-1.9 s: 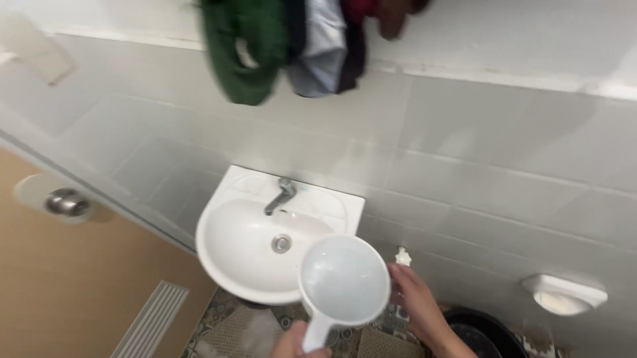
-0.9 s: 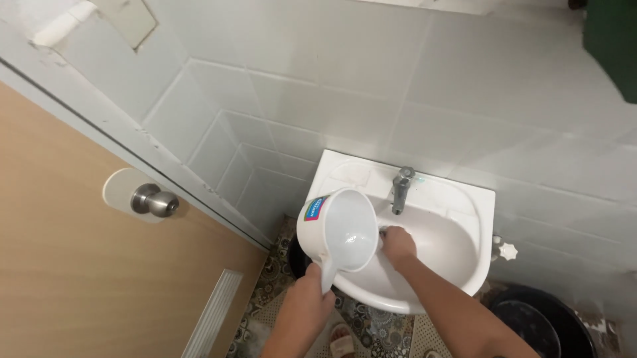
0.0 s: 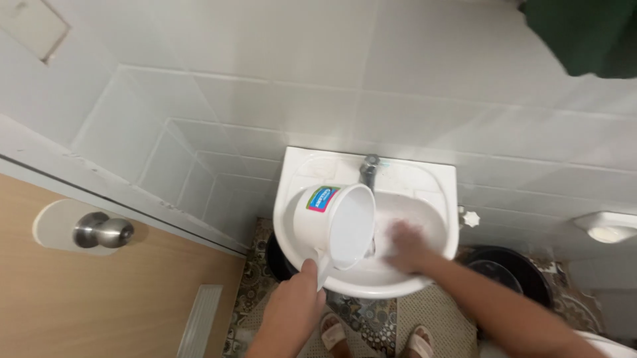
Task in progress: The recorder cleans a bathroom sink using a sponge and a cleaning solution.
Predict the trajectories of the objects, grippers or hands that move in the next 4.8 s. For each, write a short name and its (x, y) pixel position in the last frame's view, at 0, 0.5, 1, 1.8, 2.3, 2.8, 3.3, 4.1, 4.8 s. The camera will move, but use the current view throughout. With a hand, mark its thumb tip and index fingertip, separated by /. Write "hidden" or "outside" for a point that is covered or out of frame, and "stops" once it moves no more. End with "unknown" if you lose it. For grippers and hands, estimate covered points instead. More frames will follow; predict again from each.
white plastic water dipper: (335, 225) (353, 197) (373, 161) (359, 172) (393, 204) (463, 225) (428, 226) (484, 220) (443, 252)
left hand: (321, 290)/(311, 280) (343, 263)/(336, 249) (365, 220)/(362, 211) (343, 245)/(337, 242) (386, 263)/(377, 284) (366, 236)/(353, 233) (351, 232)/(341, 231) (477, 259)/(458, 259) (445, 268)/(449, 279)
right hand: (383, 258)/(388, 236) (382, 224)/(377, 234) (394, 180)/(385, 181) (394, 204)/(409, 181) (442, 219)/(426, 211) (491, 238)/(484, 229) (460, 235)/(450, 222) (509, 239)/(501, 224) (463, 229)/(471, 223)

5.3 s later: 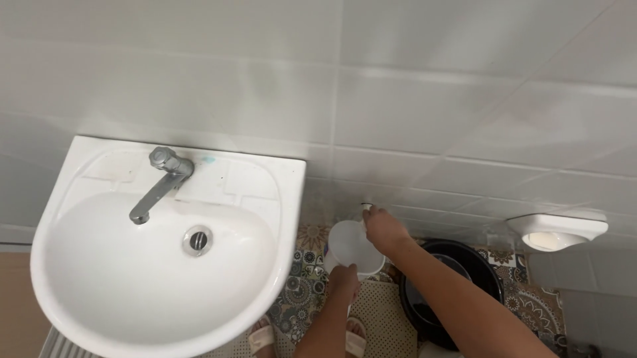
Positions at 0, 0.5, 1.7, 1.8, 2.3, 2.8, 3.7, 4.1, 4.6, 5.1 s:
white plastic water dipper: (353, 250) (356, 249) (355, 245) (355, 245) (354, 245) (356, 247) (346, 299) (195, 273) (211, 253) (197, 226)
left hand: (353, 266)/(355, 280) (357, 263)/(359, 278) (357, 261)/(360, 277) (357, 261)/(359, 277) (356, 261)/(359, 278) (357, 264)/(356, 281) (294, 349)/(301, 332) (155, 334)/(149, 354) (172, 295)/(158, 300) (191, 280)/(186, 251)
right hand: (373, 234)/(370, 217) (377, 233)/(366, 214) (373, 234)/(366, 215) (373, 235)/(367, 215) (372, 236)/(366, 216) (358, 223)/(374, 227) (407, 302)/(410, 289) (262, 266)/(273, 250) (257, 272)/(269, 259) (276, 329)/(300, 299)

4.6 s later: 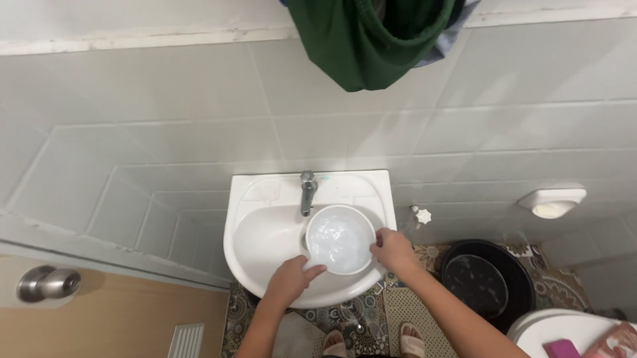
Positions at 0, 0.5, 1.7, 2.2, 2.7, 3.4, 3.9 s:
white plastic water dipper: (340, 240) (306, 237) hidden hidden hidden hidden hidden
pink sponge: (562, 349) (562, 349) (556, 350) (577, 352) (602, 354) outside outside
left hand: (326, 267)/(310, 277) (307, 276)/(297, 256) (550, 350)/(538, 342) (448, 283)/(443, 295) (463, 296)/(453, 312) (510, 312)/(494, 318) outside/(633, 336)
right hand: (373, 247)/(376, 241) (406, 268)/(412, 252) (544, 349)/(544, 337) (500, 289)/(491, 298) (607, 354)/(606, 348) outside outside

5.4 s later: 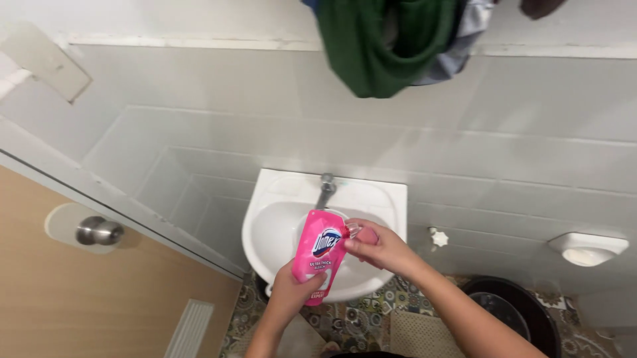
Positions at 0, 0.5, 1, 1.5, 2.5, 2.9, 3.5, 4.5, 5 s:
pink sponge: (366, 236) (349, 218) (369, 204) (378, 213) (362, 212) (352, 212) (353, 202) (361, 208) (360, 216)
pink Domex cleaner pouch: (320, 254) (305, 248) (306, 255) (293, 251) (295, 249) (310, 247) (315, 242) (321, 241) (324, 235)
small white pouch cap: (353, 232) (331, 220) (350, 207) (364, 212) (348, 212) (336, 211) (338, 208) (345, 205) (350, 211)
left hand: (325, 275)/(324, 261) (304, 268)/(304, 256) (309, 273)/(308, 263) (291, 267)/(285, 255) (292, 261)/(290, 255) (305, 258)/(307, 252) (310, 252)/(311, 245) (316, 252)/(316, 245) (323, 251)/(322, 243)
right hand: (349, 237)/(345, 232) (330, 221)/(328, 218) (349, 215)/(344, 206) (362, 220)/(359, 212) (345, 220)/(343, 211) (342, 220)/(331, 206) (338, 210)/(341, 210) (346, 212)/(348, 211) (348, 216)/(343, 210)

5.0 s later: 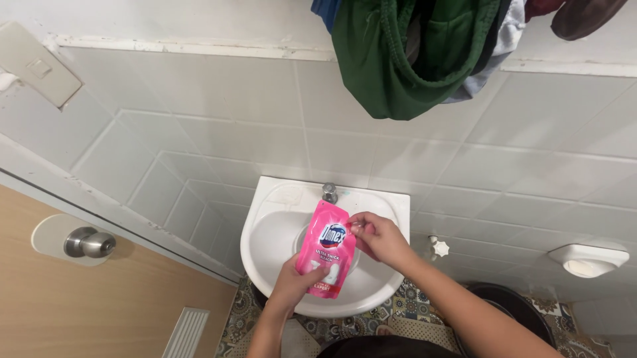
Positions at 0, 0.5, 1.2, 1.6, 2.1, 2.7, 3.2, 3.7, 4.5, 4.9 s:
white plastic water dipper: (347, 257) (347, 257) (347, 257) (347, 257) (347, 257) (347, 257) (347, 257) (261, 262) (237, 242) (245, 238)
pink sponge: (367, 230) (409, 235) outside outside outside outside (523, 328) (289, 258) (274, 260) (281, 249)
pink Domex cleaner pouch: (327, 249) (359, 249) outside outside outside outside hidden hidden hidden hidden
small white pouch cap: (356, 225) (392, 233) hidden hidden hidden hidden hidden hidden hidden hidden
left hand: (328, 268)/(326, 258) (361, 265)/(360, 257) outside outside outside outside (461, 302)/(458, 290) (268, 279)/(255, 278) (268, 272)/(253, 276) (266, 269)/(251, 270)
right hand: (355, 230)/(349, 223) (388, 240)/(388, 231) outside outside outside outside (554, 328)/(520, 304) (288, 263)/(291, 247) (277, 269)/(275, 260) (296, 240)/(294, 234)

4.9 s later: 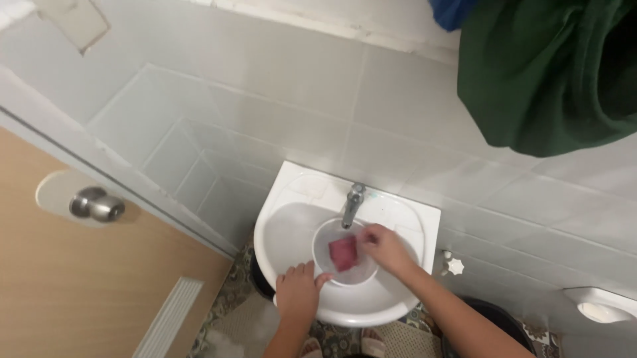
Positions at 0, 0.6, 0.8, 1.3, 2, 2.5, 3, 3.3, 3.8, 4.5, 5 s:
pink sponge: (343, 253) (356, 247) (398, 210) (413, 221) (380, 211) (401, 216) (428, 221) (434, 234) (426, 220) (395, 233) (393, 208)
right hand: (362, 247)/(359, 239) (358, 244)/(355, 235) (394, 229)/(390, 209) (418, 233)/(402, 214) (394, 230)/(377, 210) (402, 230)/(391, 208) (411, 237)/(422, 212) (411, 248)/(433, 223) (399, 237)/(422, 211) (380, 260)/(385, 224) (380, 231)/(386, 203)

